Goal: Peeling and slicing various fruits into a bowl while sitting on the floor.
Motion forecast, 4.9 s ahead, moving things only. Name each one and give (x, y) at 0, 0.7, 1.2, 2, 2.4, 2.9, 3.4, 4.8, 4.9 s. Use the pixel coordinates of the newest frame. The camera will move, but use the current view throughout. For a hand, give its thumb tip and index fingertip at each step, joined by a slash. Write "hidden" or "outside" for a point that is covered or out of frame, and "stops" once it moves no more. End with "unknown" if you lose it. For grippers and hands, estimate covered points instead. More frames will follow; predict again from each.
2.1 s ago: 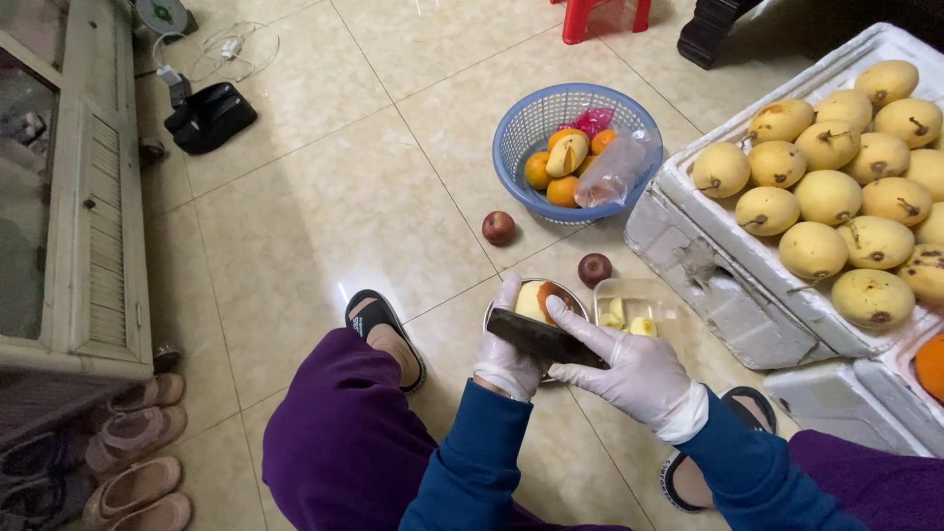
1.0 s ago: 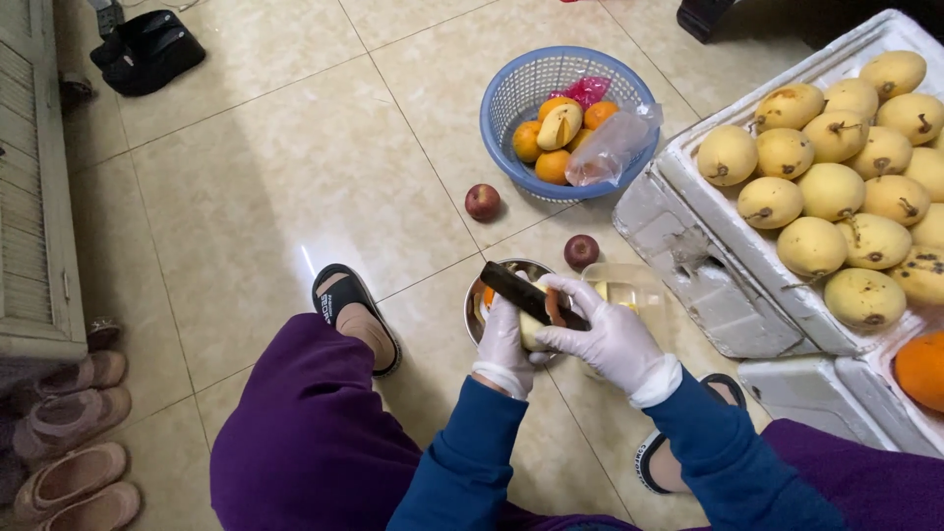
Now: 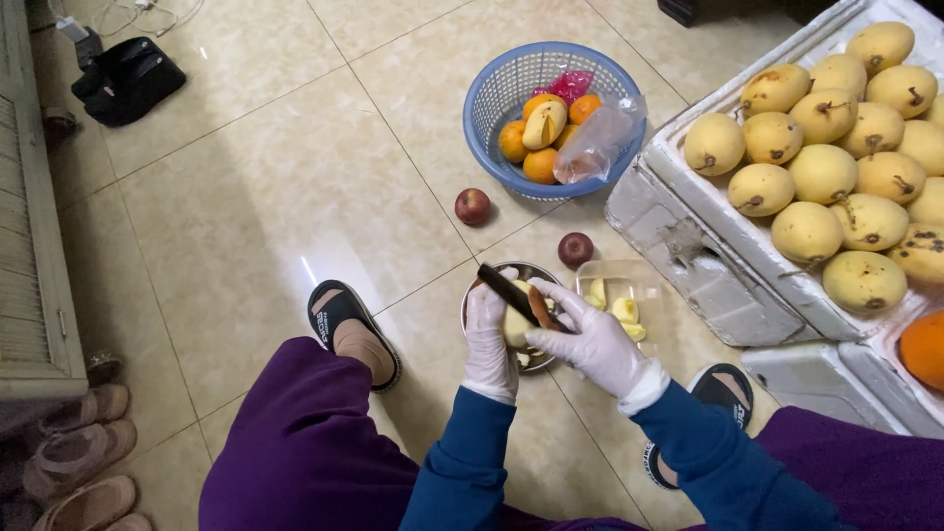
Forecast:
knife with dark blade and wooden handle: (537, 311) (558, 342) (534, 323) (518, 329) (516, 328) (510, 312) (520, 320) (555, 328) (555, 328)
peeled apple: (525, 316) (510, 321) (489, 313) (494, 315) (490, 313) (492, 317) (498, 327) (494, 318) (493, 315)
left hand: (498, 287)/(501, 275) (494, 301)/(497, 286) (455, 288)/(483, 291) (460, 286)/(480, 290) (466, 287)/(474, 296) (470, 285)/(479, 291) (476, 297)/(492, 305) (465, 296)/(492, 290) (467, 295)/(485, 286)
right hand: (522, 339)/(531, 285) (533, 299)/(520, 291) (517, 331)/(516, 285) (492, 349)/(501, 289) (497, 347)/(505, 298) (496, 322)/(499, 290) (503, 316)/(506, 297) (537, 308)/(530, 292) (537, 306)/(534, 277)

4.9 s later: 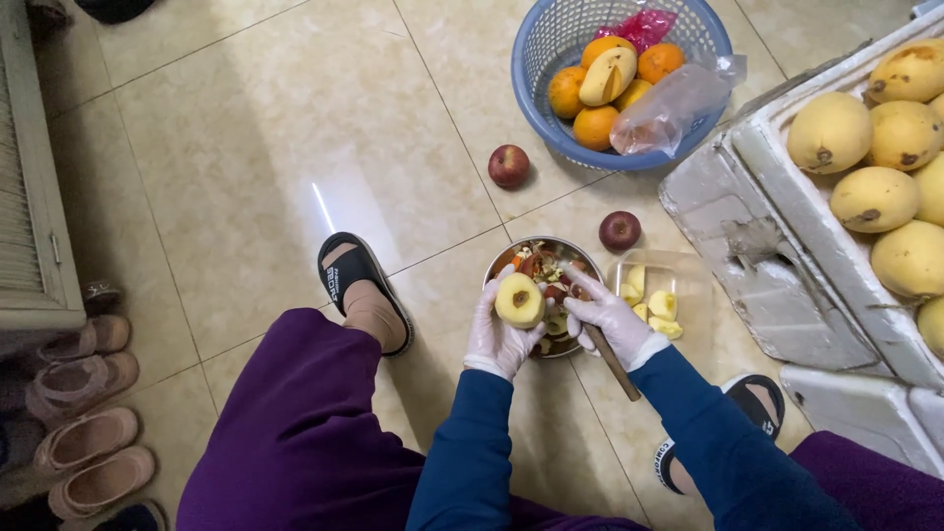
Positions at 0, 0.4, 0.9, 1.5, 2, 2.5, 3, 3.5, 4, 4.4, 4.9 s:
knife with dark blade and wooden handle: (587, 324) (596, 345) (596, 350) (586, 356) (564, 376) (561, 377) (561, 378) (584, 356) stops
peeled apple: (518, 301) (526, 301) (540, 301) (530, 319) (529, 328) (530, 328) (533, 327) (553, 309) (554, 310) stops
left hand: (491, 276)/(511, 265) (494, 275)/(526, 276) (510, 285)/(530, 276) (484, 272)/(537, 276) (481, 266)/(535, 281) (482, 266)/(533, 279) (485, 266)/(529, 273) (535, 297)/(543, 266) (565, 312)/(543, 270) (563, 316)/(535, 265) (557, 315)/(506, 258)
right hand: (570, 298)/(569, 263) (564, 335)/(557, 274) (571, 337)/(566, 285) (586, 332)/(558, 285) (551, 367)/(542, 299) (544, 367)/(542, 301) (537, 369)/(548, 300) (563, 343)/(575, 277) stops

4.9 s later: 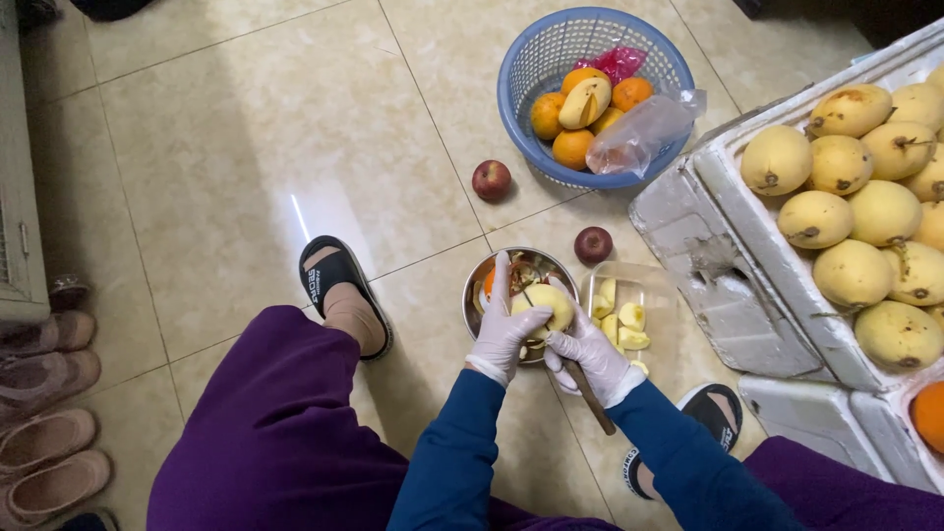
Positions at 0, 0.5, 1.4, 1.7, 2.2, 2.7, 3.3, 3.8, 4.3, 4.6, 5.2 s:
knife with dark blade and wooden handle: (559, 348) (552, 345) (562, 316) (530, 341) (568, 334) (562, 340) (560, 332) (559, 328) (564, 334) (566, 337) (571, 343)
peeled apple: (541, 311) (534, 312) (496, 305) (509, 301) (536, 295) (537, 295) (533, 289) (534, 293) (527, 291) (523, 290) (506, 312)
left hand: (541, 309)/(495, 256) (536, 306)/(491, 270) (470, 285)/(499, 275) (478, 279)/(512, 269) (509, 283)/(524, 276) (524, 290)/(528, 282) (518, 287)/(520, 278) (516, 287)/(522, 281) (512, 223)/(528, 209) (488, 269)/(503, 260) (482, 285)/(532, 287)
right hand: (548, 329)/(558, 281) (542, 329)/(552, 284) (553, 291)/(566, 268) (526, 359)/(525, 291) (560, 316)/(560, 269) (546, 314)/(559, 269) (545, 307)/(556, 264) (550, 304)/(554, 265) (543, 242)/(544, 217) (538, 292)/(541, 292) (554, 316)/(553, 274)

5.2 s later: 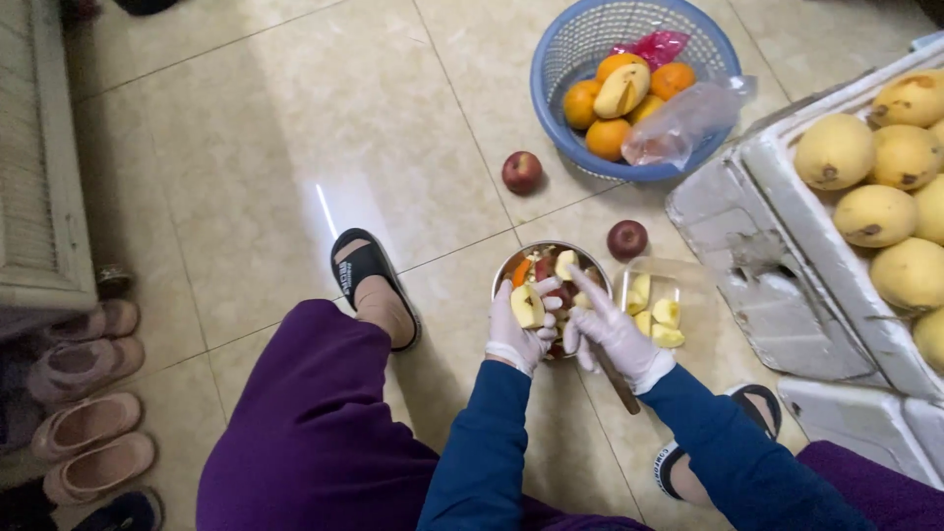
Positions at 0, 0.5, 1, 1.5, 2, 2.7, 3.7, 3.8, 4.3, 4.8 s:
knife with dark blade and wooden handle: (594, 339) (569, 332) (580, 319) (585, 321) (580, 313) (584, 314) (594, 298) (602, 304) (584, 309) (585, 304)
peeled apple: (527, 305) (540, 295) (554, 300) (557, 300) (562, 272) (565, 267) (556, 264) stops
left hand: (501, 278)/(553, 280) (531, 265)/(579, 270) (544, 267)/(588, 273) (544, 264)/(570, 268) (539, 263)/(554, 233) (568, 258)/(568, 231) (562, 262)/(556, 231) (550, 263)/(552, 229) (557, 274)/(562, 233) (562, 275)/(565, 236)
right hand: (576, 311)/(575, 267) (547, 350)/(550, 287) (576, 329)/(570, 282) (576, 337)/(576, 273) (568, 324)/(582, 264) (561, 319)/(581, 251) (580, 296)/(583, 255) (588, 296)/(598, 247) (568, 313)/(580, 253) (576, 304)/(576, 263)

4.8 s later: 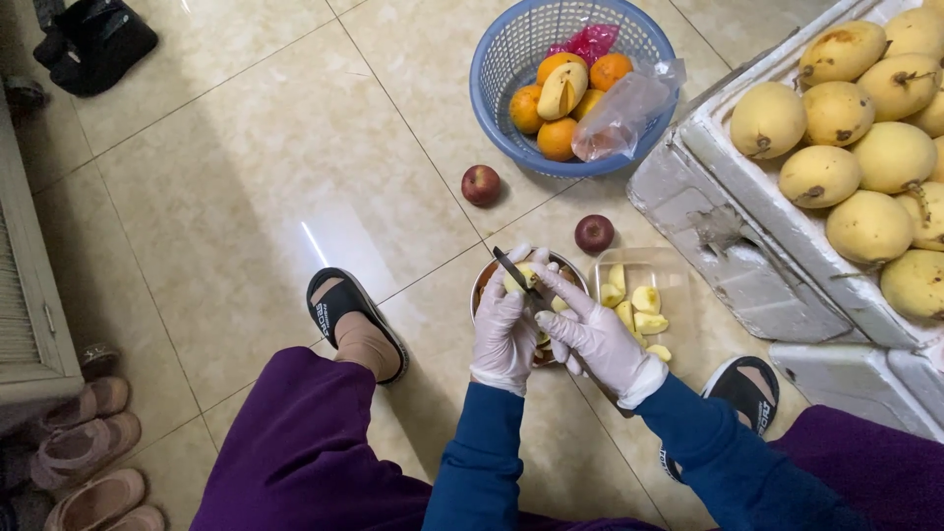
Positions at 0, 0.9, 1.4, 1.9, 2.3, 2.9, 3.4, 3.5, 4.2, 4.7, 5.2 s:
knife with dark blade and wooden handle: (549, 313) (579, 347) (590, 359) (602, 325) (613, 323) (596, 342) (617, 403) (616, 389) (589, 380) (594, 378) (579, 380)
peeled apple: (519, 277) (613, 269) (608, 283) (608, 283) (608, 283) (608, 283) hidden hidden hidden hidden hidden
peeled apple wedge: (537, 268) (537, 268) (537, 268) (543, 272) (547, 284) (554, 307) (543, 360) (545, 361) (563, 347) (556, 355) (524, 350)
left hand: (517, 289)/(519, 248) (627, 276)/(616, 268) (527, 255)/(518, 259) (541, 276)/(532, 272) (539, 290)/(533, 283) (541, 290)/(547, 281) (503, 324)/(534, 290) (531, 346)/(523, 284) (572, 345)/(516, 293) (557, 355)/(518, 293) (458, 319)/(515, 296)
right hand: (538, 315)/(535, 273) (573, 330)/(567, 318) (570, 316)/(572, 313) (595, 293)/(587, 289) (607, 291)/(599, 281) (583, 335)/(579, 286) (586, 371)/(570, 317) (599, 369)/(578, 313) (560, 398)/(573, 318) (574, 370)/(571, 320) (565, 374)/(551, 327)

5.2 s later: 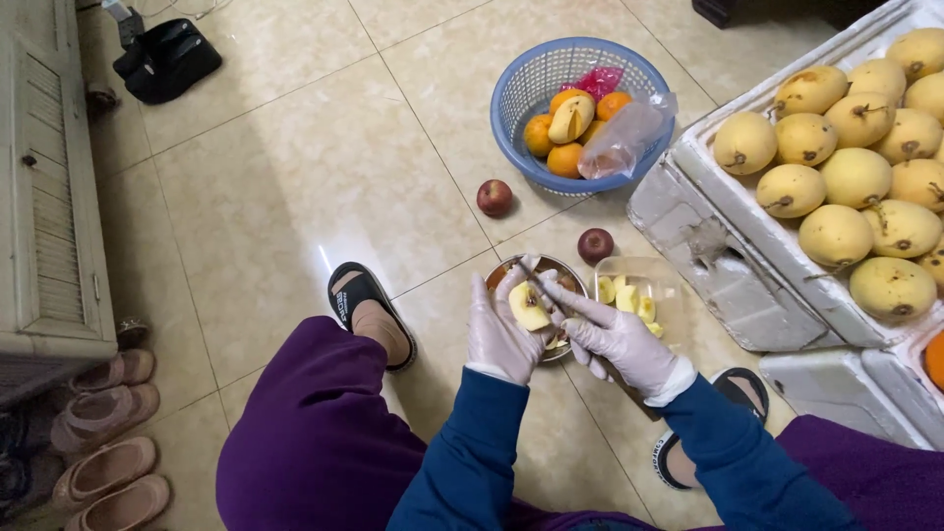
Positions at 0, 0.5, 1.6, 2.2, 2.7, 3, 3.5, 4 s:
knife with dark blade and wooden handle: (575, 324) (563, 345) (545, 340) (542, 339) (564, 333) (561, 341) (585, 344) (544, 329)
peeled apple wedge: (528, 305) (529, 311) (522, 308) (530, 303) (526, 311) (516, 296) (532, 286) (528, 291)
left hand: (471, 280)/(523, 264) (450, 266)/(546, 258) (483, 283)/(544, 275) (507, 278)/(562, 273) (515, 280)/(544, 271) (490, 274)/(510, 254) (508, 271)/(521, 248) (497, 274)/(509, 245)
right hand: (563, 316)/(553, 280) (556, 368)/(542, 291) (538, 357)/(533, 297) (538, 334)/(540, 282) (554, 323)/(540, 274) (560, 319)/(530, 299) (564, 309)/(557, 277) (534, 332)/(542, 279)

